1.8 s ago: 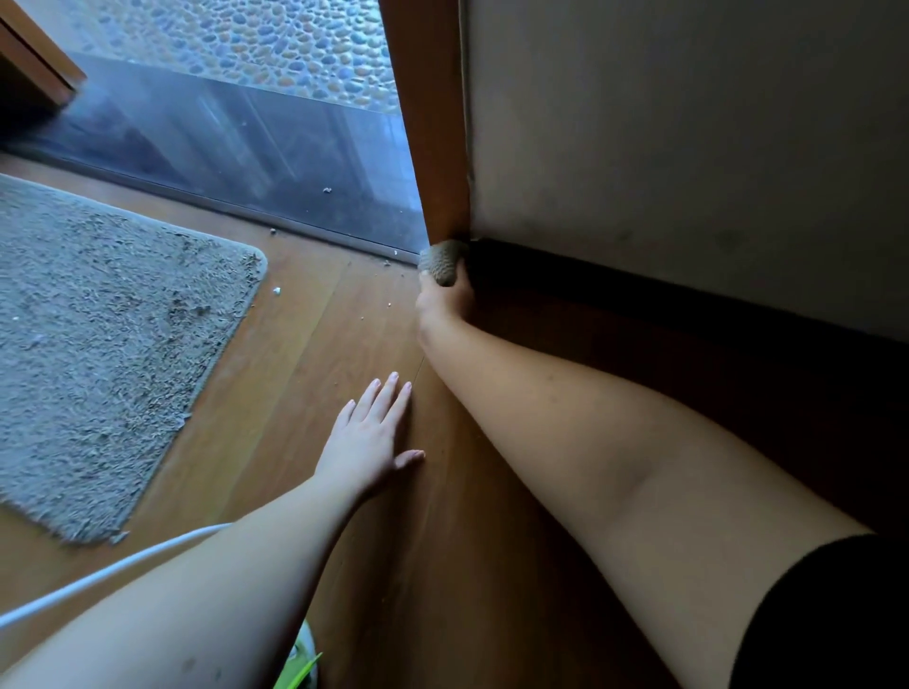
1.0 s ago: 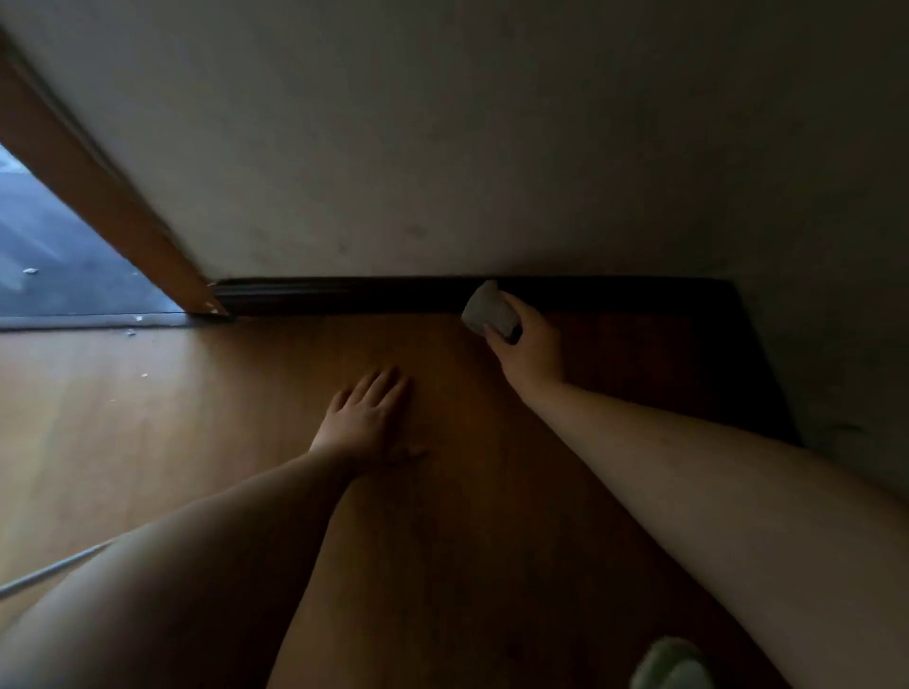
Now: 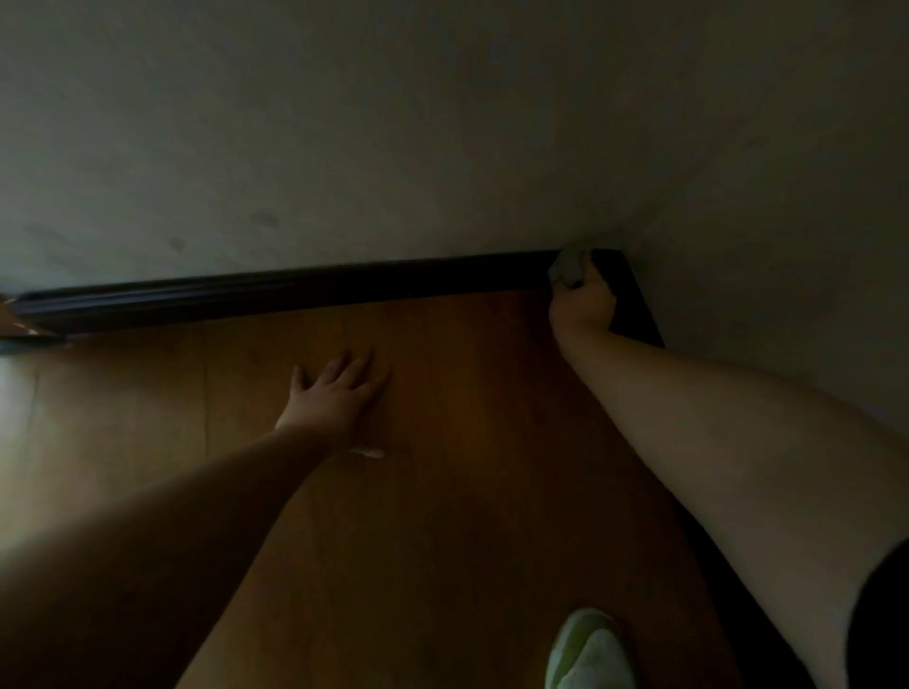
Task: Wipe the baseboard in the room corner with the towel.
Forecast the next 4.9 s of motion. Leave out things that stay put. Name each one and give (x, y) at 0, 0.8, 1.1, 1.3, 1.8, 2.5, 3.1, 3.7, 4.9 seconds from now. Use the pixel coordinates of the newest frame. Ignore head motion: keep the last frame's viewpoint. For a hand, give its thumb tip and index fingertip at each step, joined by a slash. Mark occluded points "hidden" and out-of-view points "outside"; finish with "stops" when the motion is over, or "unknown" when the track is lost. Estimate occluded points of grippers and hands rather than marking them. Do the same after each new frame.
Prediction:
rolled gray towel: (568, 266) (460, 282) (263, 301) (290, 300) (343, 291) (14, 329) (129, 328) (433, 295) (526, 272)
left hand: (384, 452)/(387, 360) (346, 438)/(330, 355) (278, 432)/(219, 359) (276, 432)/(214, 360) (258, 437)/(219, 364) (94, 498)/(27, 443) (110, 462)/(81, 402) (329, 385)/(329, 341) (376, 395)/(379, 348)
right hand: (563, 275)/(579, 259) (447, 299)/(478, 268) (262, 324)/(284, 275) (287, 320)/(303, 274) (332, 311)/(361, 275) (22, 371)/(38, 320) (133, 352)/(141, 307) (427, 305)/(451, 276) (522, 282)/(535, 259)

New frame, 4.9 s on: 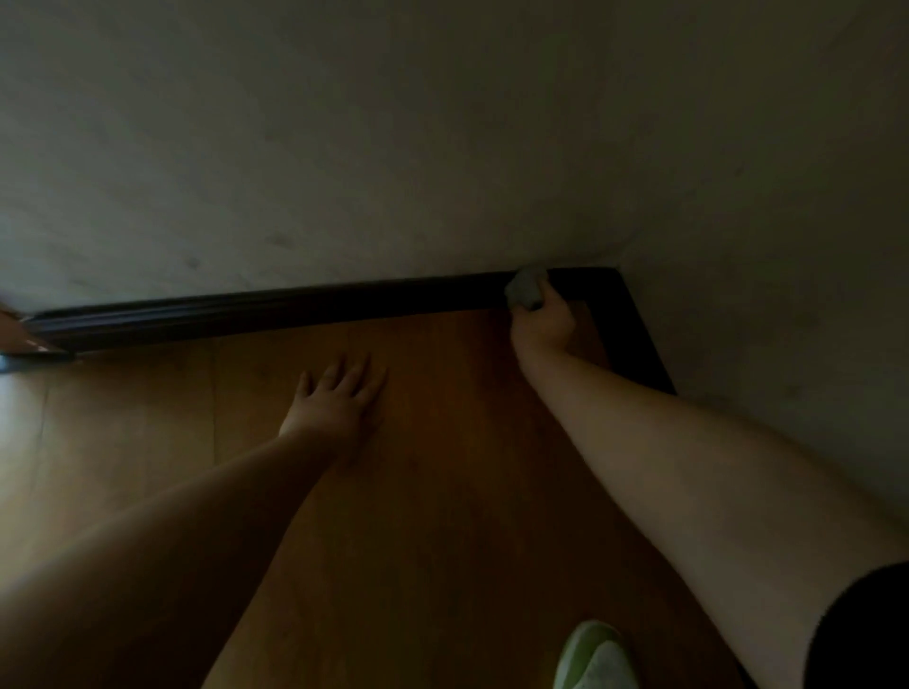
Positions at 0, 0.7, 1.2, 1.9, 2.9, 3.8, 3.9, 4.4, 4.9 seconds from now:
rolled gray towel: (527, 288) (532, 276) (392, 291) (381, 297) (146, 319) (102, 355) (134, 352) (231, 332) (298, 344)
left hand: (382, 409)/(385, 363) (332, 422)/(332, 372) (303, 436)/(297, 383) (277, 440)/(271, 385) (96, 539)/(46, 489) (78, 536)/(33, 490) (78, 524)/(31, 480) (231, 489)/(183, 416) (259, 497)/(252, 395)
right hand: (523, 298)/(535, 277) (533, 289)/(526, 287) (373, 311)/(403, 282) (364, 316)/(393, 286) (126, 351)/(167, 299) (98, 365)/(100, 327) (126, 360)/(128, 326) (228, 348)/(234, 305) (293, 359)/(293, 320)

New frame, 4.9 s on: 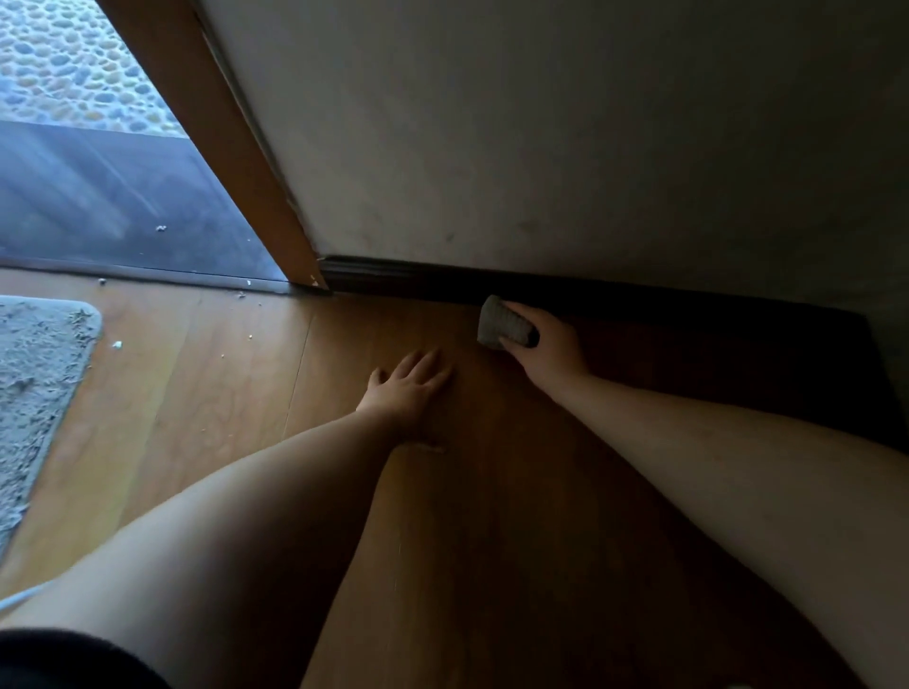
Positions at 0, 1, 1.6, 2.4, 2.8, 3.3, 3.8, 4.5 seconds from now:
rolled gray towel: (504, 325) (499, 380) (881, 475) hidden hidden hidden hidden hidden
left hand: (442, 448)/(451, 360) (433, 447)/(395, 385) (571, 568)/(589, 422) outside unknown
right hand: (499, 337)/(503, 304) (496, 400)/(501, 352) (851, 498)/(904, 436) unknown

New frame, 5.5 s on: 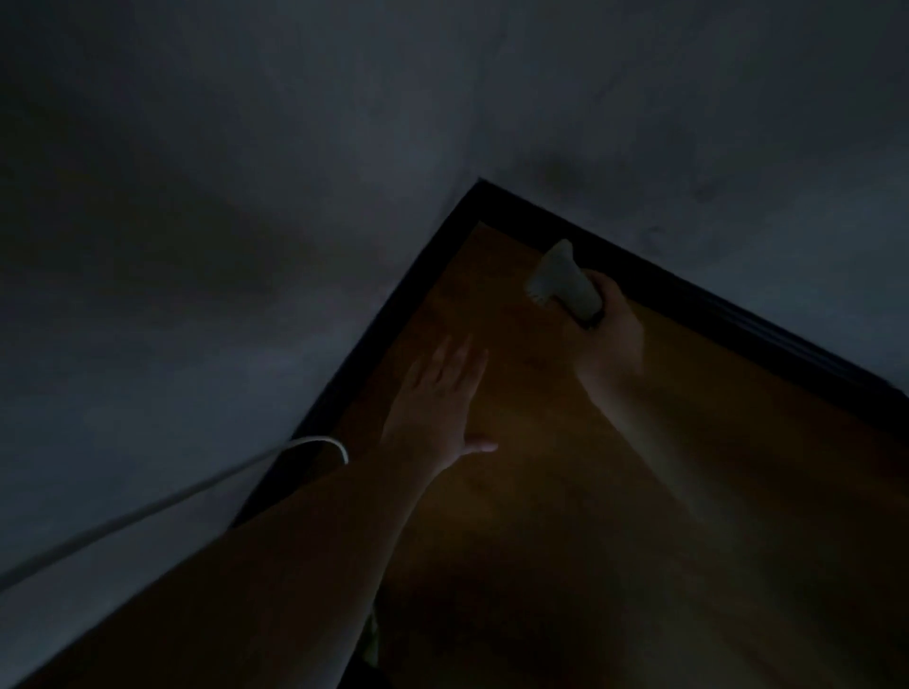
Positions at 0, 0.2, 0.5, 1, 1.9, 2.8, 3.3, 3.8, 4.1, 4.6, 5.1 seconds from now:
rolled gray towel: (564, 283) (510, 265) (481, 235) (530, 250) (491, 249) (540, 245) (548, 257) (483, 212) (491, 210) (579, 253) (655, 290)
left hand: (499, 445)/(483, 340) (495, 472)/(485, 364) (496, 465)/(483, 368) (493, 468)/(480, 366) (494, 472)/(498, 369) (504, 459)/(496, 368) (516, 441)/(503, 358) (510, 440)/(502, 357) (509, 440)/(501, 356) (511, 440)/(500, 356) (604, 460)/(607, 376)
right hand: (548, 301)/(574, 270) (504, 284)/(524, 251) (481, 245)/(495, 229) (529, 263)/(554, 257) (480, 261)/(502, 232) (540, 246)/(558, 229) (536, 257)/(565, 242) (474, 217)/(494, 209) (485, 214)/(502, 209) (577, 253)/(589, 247) (650, 290)/(660, 286)

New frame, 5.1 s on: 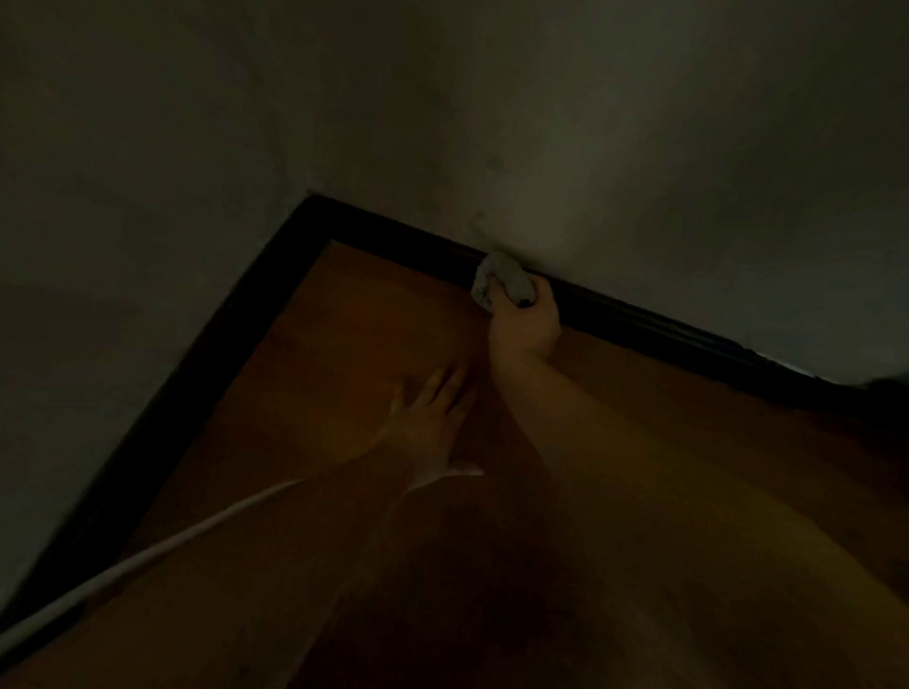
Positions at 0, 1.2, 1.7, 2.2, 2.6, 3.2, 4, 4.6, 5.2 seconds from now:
rolled gray towel: (503, 280) (498, 302) (625, 348) (769, 401) (861, 427) (722, 355) (755, 364) (588, 307) (792, 391)
left hand: (482, 470)/(476, 378) (464, 439)/(460, 385) (542, 469)/(530, 397) (582, 487)/(583, 409) (573, 478)/(582, 412) (543, 441)/(550, 389) (542, 436)/(544, 378) (433, 414)/(426, 356) (598, 466)/(601, 408)
right hand: (496, 279)/(510, 276) (490, 314)/(508, 300) (616, 361)/(635, 347) (765, 410)/(786, 400) (851, 441)/(902, 449) (690, 365)/(745, 349) (720, 366)/(780, 363) (562, 309)/(611, 299) (767, 401)/(793, 382)

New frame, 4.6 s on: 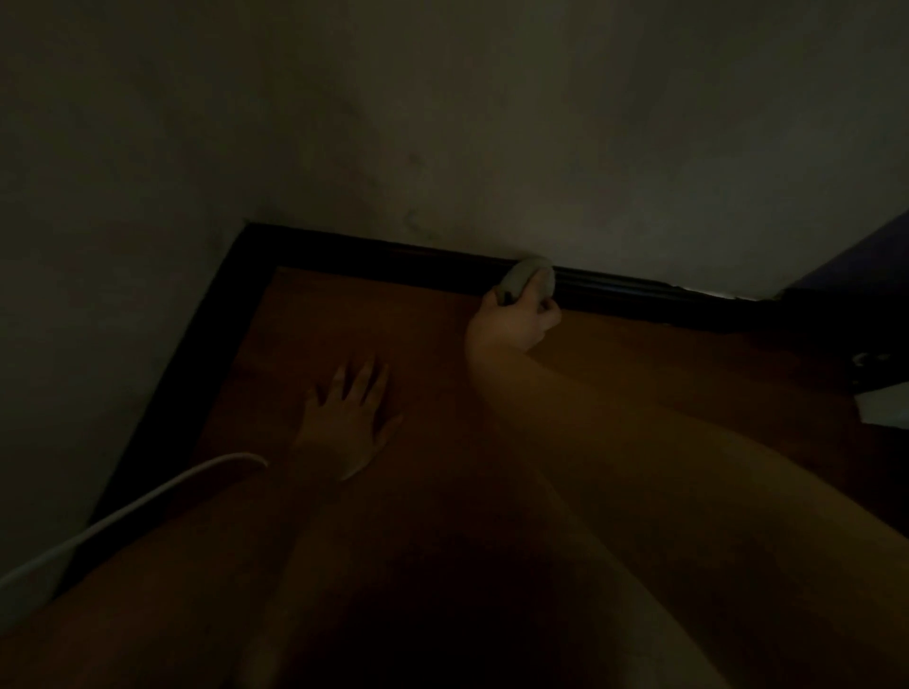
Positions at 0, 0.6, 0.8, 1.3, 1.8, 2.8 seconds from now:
rolled gray towel: (525, 281) (716, 317) (830, 356) (860, 326) (793, 312) (789, 331)
left hand: (403, 415)/(385, 362) (565, 426)/(559, 373) (631, 459)/(629, 390) (575, 484)/(587, 389) (581, 481)/(592, 390) (580, 482)/(594, 392)
right hand: (501, 288)/(545, 269) (696, 330)/(716, 309) (808, 365)/(831, 341) (834, 332)/(879, 321) (776, 333)/(812, 307) (765, 342)/(777, 326)

